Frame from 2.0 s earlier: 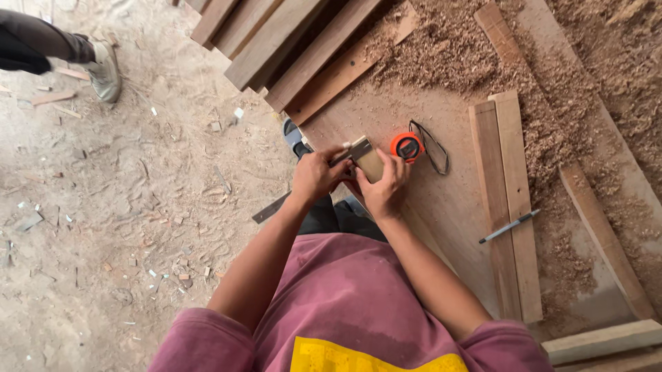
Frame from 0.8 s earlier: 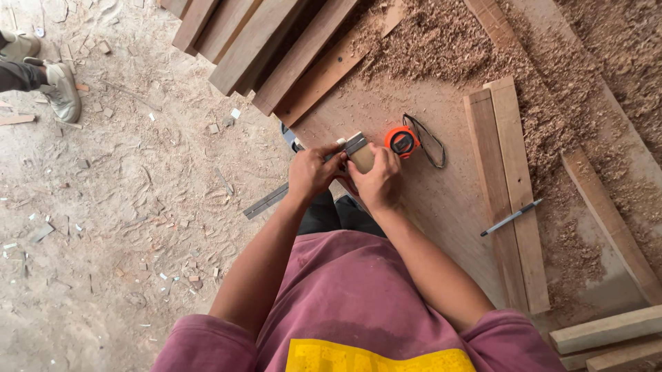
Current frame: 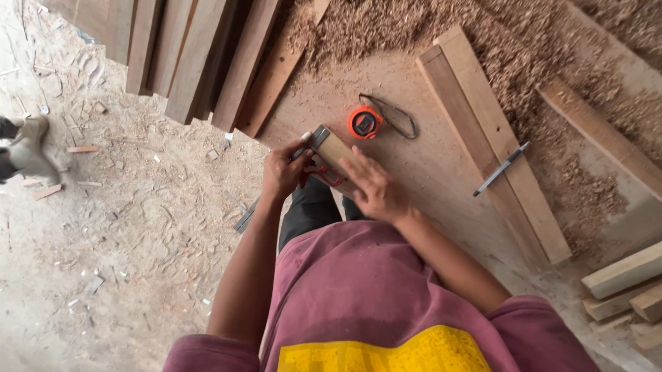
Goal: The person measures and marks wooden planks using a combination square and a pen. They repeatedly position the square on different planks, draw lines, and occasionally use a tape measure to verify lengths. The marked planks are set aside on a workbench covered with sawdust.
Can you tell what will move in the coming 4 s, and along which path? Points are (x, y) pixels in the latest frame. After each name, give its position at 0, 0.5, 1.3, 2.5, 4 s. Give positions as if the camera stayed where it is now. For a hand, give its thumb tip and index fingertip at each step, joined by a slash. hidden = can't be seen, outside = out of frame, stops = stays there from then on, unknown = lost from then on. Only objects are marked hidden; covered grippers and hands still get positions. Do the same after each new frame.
combination square with red head: (307, 153) (302, 153) (302, 155) (303, 156) (349, 197)
left hand: (309, 151)/(309, 139) (314, 149)/(307, 139) (312, 147)/(308, 137) (313, 148)/(312, 138) (359, 204)/(353, 186)
right hand: (358, 190)/(347, 152) (324, 156)/(322, 125) (320, 156)/(325, 127) (319, 157)/(326, 125) (447, 241)/(470, 227)

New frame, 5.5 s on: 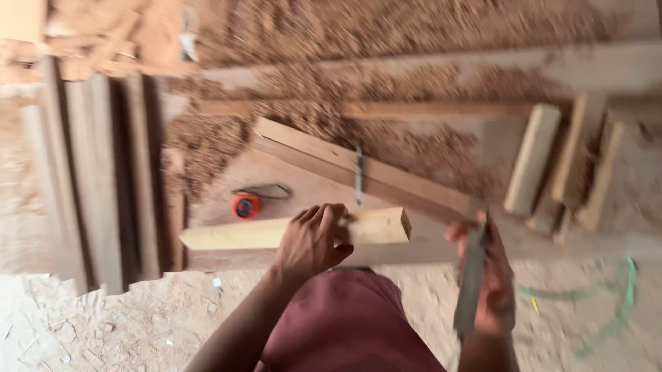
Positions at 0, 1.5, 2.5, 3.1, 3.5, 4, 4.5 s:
combination square with red head: (473, 274) (239, 252) (303, 257) (295, 278) (292, 302) (285, 318) (286, 327)
pale yellow wooden plank: (300, 231) (213, 351) (257, 359) (249, 360) (255, 341) (258, 325) (260, 316)
left hand: (349, 246)/(343, 207) (194, 281)/(211, 254) (289, 304)/(278, 285) (289, 313)/(277, 285) (281, 317)/(277, 295) (267, 308)/(286, 298) (274, 296)/(275, 310)
right hand: (475, 286)/(474, 213) (249, 272)/(228, 221) (305, 274)/(287, 223) (295, 295)/(289, 247) (307, 314)/(281, 273) (300, 316)/(277, 281) (299, 311)/(285, 267)

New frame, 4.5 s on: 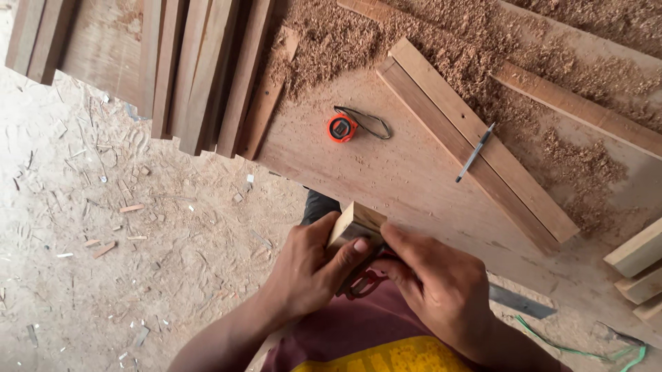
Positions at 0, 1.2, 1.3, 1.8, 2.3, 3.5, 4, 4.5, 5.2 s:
combination square with red head: (364, 273) (399, 163) (412, 170) (440, 238) (439, 247) (426, 229) (436, 227) (439, 226) (429, 162)
pale yellow wooden plank: (336, 248) (296, 237) (298, 243) (341, 217) (346, 219) (339, 214) (354, 209) (357, 208) (320, 246)
left hand: (366, 239)/(350, 249) (328, 151)/(340, 151) (340, 164)/(352, 156) (373, 238)/(351, 225) (378, 240)/(353, 226) (367, 237)/(343, 224) (381, 230)/(349, 222) (385, 231)/(350, 222) (376, 146)/(366, 167)
right hand: (379, 263)/(395, 218) (370, 242)/(359, 167) (394, 225)/(376, 150) (403, 252)/(403, 236) (410, 251)/(404, 231) (385, 246)/(385, 217) (394, 244)/(390, 213) (395, 244)/(399, 214) (393, 177)/(387, 168)

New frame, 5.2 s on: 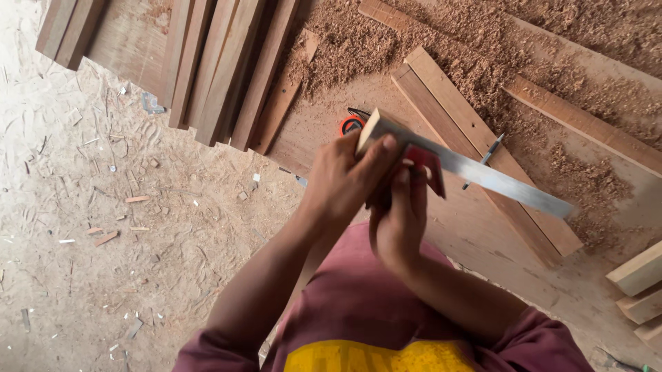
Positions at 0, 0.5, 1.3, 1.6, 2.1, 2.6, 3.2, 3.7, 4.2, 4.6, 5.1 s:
combination square with red head: (440, 160) (439, 185) (424, 139) (435, 132) (579, 106) (533, 166) (550, 163) stops
pale yellow wooden plank: (329, 232) (365, 172) (339, 222) (347, 223) (306, 119) (357, 185) (385, 201) (582, 130) (374, 193) (395, 187) (395, 187)
orange tape measure: (351, 126) (351, 126) (351, 126) (351, 126) (351, 126) (351, 126) (351, 126) (351, 126) (351, 126) (348, 127) (374, 184)
left hand: (391, 138)/(378, 160) (386, 169)/(375, 167) (382, 115)/(377, 138) (395, 110)/(382, 140) (230, 51)/(242, 36) (241, 131)/(251, 131) (292, 158)/(300, 170) (359, 192)/(378, 200) (333, 163)/(340, 181) (329, 168)/(322, 186) (379, 212)/(371, 166)
right hand: (403, 174)/(398, 164) (395, 200)/(390, 179) (392, 149)/(381, 139) (413, 145)/(396, 126) (506, 125)/(504, 132) (498, 190)/(516, 200) (486, 231)/(479, 233) (541, 151)/(639, 113) (351, 189)/(348, 156) (366, 130)/(347, 109) (391, 174)/(377, 184)

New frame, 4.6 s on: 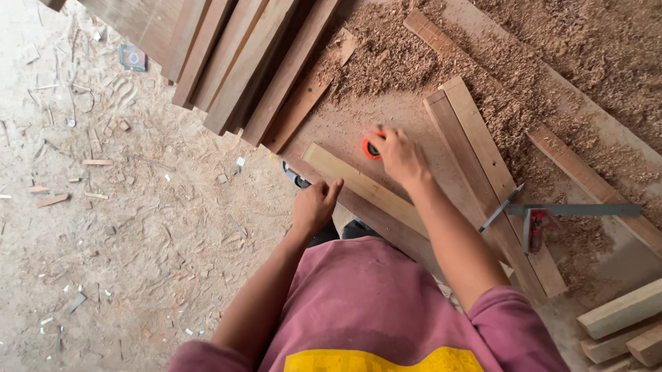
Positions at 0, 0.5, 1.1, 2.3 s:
orange tape measure: (373, 146) (406, 219) (417, 242) (385, 220)
left hand: (342, 181)/(328, 197) (400, 244)/(400, 195) (411, 250)/(408, 228) (397, 228)/(386, 222)
right hand: (386, 149)/(372, 124) (420, 209)/(397, 211) (425, 256)/(415, 231) (501, 281)/(499, 280)

